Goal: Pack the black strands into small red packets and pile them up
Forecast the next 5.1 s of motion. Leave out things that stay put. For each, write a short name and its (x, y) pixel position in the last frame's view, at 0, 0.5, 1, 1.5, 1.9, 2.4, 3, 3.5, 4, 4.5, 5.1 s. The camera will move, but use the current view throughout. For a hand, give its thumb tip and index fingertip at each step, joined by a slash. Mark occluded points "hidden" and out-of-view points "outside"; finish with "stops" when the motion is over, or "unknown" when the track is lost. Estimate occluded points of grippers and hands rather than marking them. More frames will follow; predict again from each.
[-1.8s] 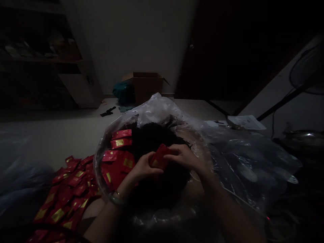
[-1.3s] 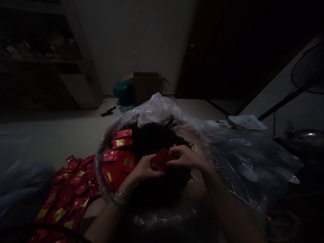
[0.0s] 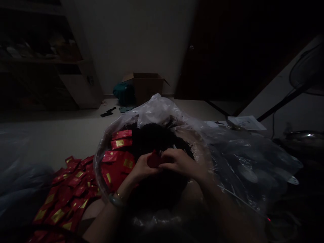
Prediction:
small red packet with gold label: (154, 161) (156, 168) (154, 169) (153, 165) (153, 164) (153, 164) (152, 159) (154, 169) (151, 164) (152, 164) (152, 170)
black handheld heat sealer: (177, 149) (177, 149) (177, 149) (177, 149) (177, 149) (177, 149) (177, 149) (177, 149) (177, 149) (178, 146) (158, 156)
left hand: (162, 169)/(160, 160) (157, 155)/(157, 158) (155, 155)/(157, 158) (150, 151)/(151, 155) (149, 151)/(150, 153) (157, 155)/(155, 154) (154, 160)/(152, 145) (158, 158)/(157, 155) (160, 160)/(157, 157) (162, 163)/(158, 159) (163, 168)/(162, 162)
right hand: (160, 166)/(159, 162) (159, 161)/(161, 163) (158, 166)/(162, 169) (156, 157)/(158, 150) (155, 154)/(159, 155) (157, 154)/(158, 154) (158, 154)/(157, 155) (157, 155)/(157, 157) (176, 160)/(178, 154) (173, 147)/(171, 142) (161, 161)/(157, 156)

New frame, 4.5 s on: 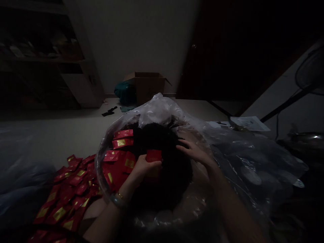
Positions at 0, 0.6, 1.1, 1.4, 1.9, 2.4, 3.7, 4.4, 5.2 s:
small red packet with gold label: (154, 165) (154, 170) (154, 170) (154, 171) (153, 175) (153, 174) (174, 163) hidden hidden
black handheld heat sealer: (180, 146) (160, 157) (163, 155) (161, 156) (162, 154) (160, 155) hidden hidden (179, 152)
small red packet with gold label: hidden hidden hidden hidden hidden hidden hidden (129, 166) (153, 161)
left hand: (164, 163)/(160, 159) (164, 168)/(164, 162) (165, 168)/(163, 164) (164, 168)/(162, 164) (157, 152)/(158, 151) (157, 152)/(157, 152) (154, 154)/(158, 159) (129, 153)/(130, 144) (147, 155)/(151, 152)
right hand: (175, 147)/(173, 142) (162, 161)/(159, 156) (163, 162)/(161, 152) (162, 160)/(159, 155) (163, 159)/(160, 155) (162, 159)/(159, 157) (174, 146)/(173, 149) (163, 155)/(158, 149) (160, 153)/(157, 142)

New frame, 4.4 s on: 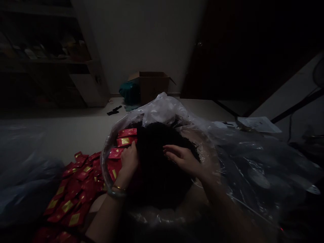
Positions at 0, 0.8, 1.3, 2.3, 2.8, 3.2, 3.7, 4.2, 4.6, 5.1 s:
small red packet with gold label: (133, 164) (156, 159) (155, 165) (159, 158) (162, 156) (163, 157) (160, 157) (159, 158) (160, 157) (151, 152)
left hand: (133, 151)/(134, 143) (151, 153)/(154, 150) (154, 153)/(156, 152) (158, 153)/(158, 157) (160, 156)/(160, 153) (159, 162)/(162, 149) (156, 162)/(161, 147) (155, 164)/(161, 153) (155, 162)/(162, 150) (152, 155)/(151, 149)
right hand: (166, 154)/(161, 148) (164, 152)/(161, 141) (162, 154)/(161, 155) (161, 159)/(160, 161) (161, 156)/(159, 164) (165, 148)/(157, 157) (165, 149)/(154, 158) (170, 143)/(155, 154) (167, 146)/(156, 152) (161, 161)/(159, 147)

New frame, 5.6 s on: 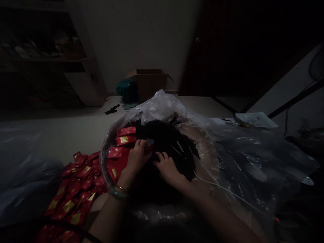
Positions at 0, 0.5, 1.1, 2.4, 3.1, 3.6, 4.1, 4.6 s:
small red packet with gold label: (148, 149) (150, 150) (157, 156) (152, 150) (158, 155) (153, 150) stops
bunch of black strands: (159, 163) (163, 154) (162, 149) hidden hidden hidden hidden hidden
left hand: (149, 151)/(147, 144) (151, 153)/(150, 146) (157, 158)/(158, 152) (152, 151)/(150, 145) (155, 157)/(156, 150) (153, 154)/(152, 146) stops
right hand: (160, 170)/(153, 163) (168, 158)/(162, 156) (164, 155)/(158, 142) (166, 167)/(162, 147) (166, 147)/(164, 144) (171, 168)/(171, 141) (162, 151)/(169, 134) (168, 137)/(168, 137)

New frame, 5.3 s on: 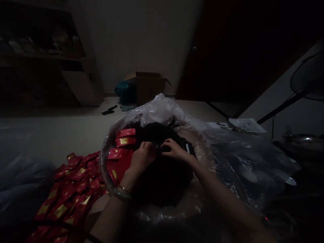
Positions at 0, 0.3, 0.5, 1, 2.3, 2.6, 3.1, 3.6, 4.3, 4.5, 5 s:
small red packet with gold label: (153, 151) (154, 151) (156, 153) (158, 155) (155, 154) (156, 155) (157, 154) (159, 158) stops
left hand: (153, 153)/(151, 146) (154, 154)/(152, 147) (154, 156)/(154, 148) (156, 158)/(157, 150) (156, 154)/(154, 148) (156, 156)/(154, 147) (156, 156)/(155, 147) (158, 159)/(157, 148) (161, 164)/(160, 142) (160, 165)/(160, 142) (163, 164)/(160, 143)
right hand: (161, 154)/(160, 147) (169, 157)/(166, 148) (169, 156)/(165, 150) (169, 151)/(165, 142) (166, 150)/(164, 144) (160, 159)/(157, 152) (162, 155)/(161, 155) (161, 163)/(161, 157) (161, 163)/(158, 161) (161, 164)/(157, 161) (164, 156)/(162, 157)

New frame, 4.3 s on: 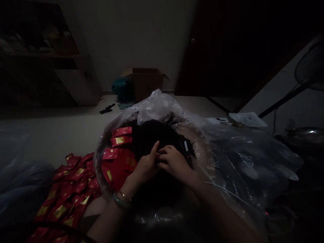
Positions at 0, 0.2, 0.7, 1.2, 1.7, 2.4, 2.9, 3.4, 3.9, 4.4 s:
small red packet with gold label: (158, 159) (158, 159) (156, 158) (152, 154) (155, 157) (158, 160) (158, 161) (159, 166) (157, 160) (160, 162)
left hand: (158, 163)/(156, 141) (157, 164)/(156, 141) (160, 163)/(157, 142) (157, 157)/(157, 144) (155, 156)/(155, 154) (156, 160)/(155, 164) (157, 155)/(154, 152) (156, 154)/(155, 151) (157, 155)/(156, 147) (159, 159)/(157, 160)
right hand: (157, 163)/(155, 161) (157, 163)/(154, 161) (161, 156)/(158, 156) (174, 137)/(173, 138) (159, 158)/(158, 150) (165, 163)/(164, 165) (161, 154)/(158, 148) (160, 151)/(162, 151) (162, 156)/(161, 155) (163, 162)/(161, 161)

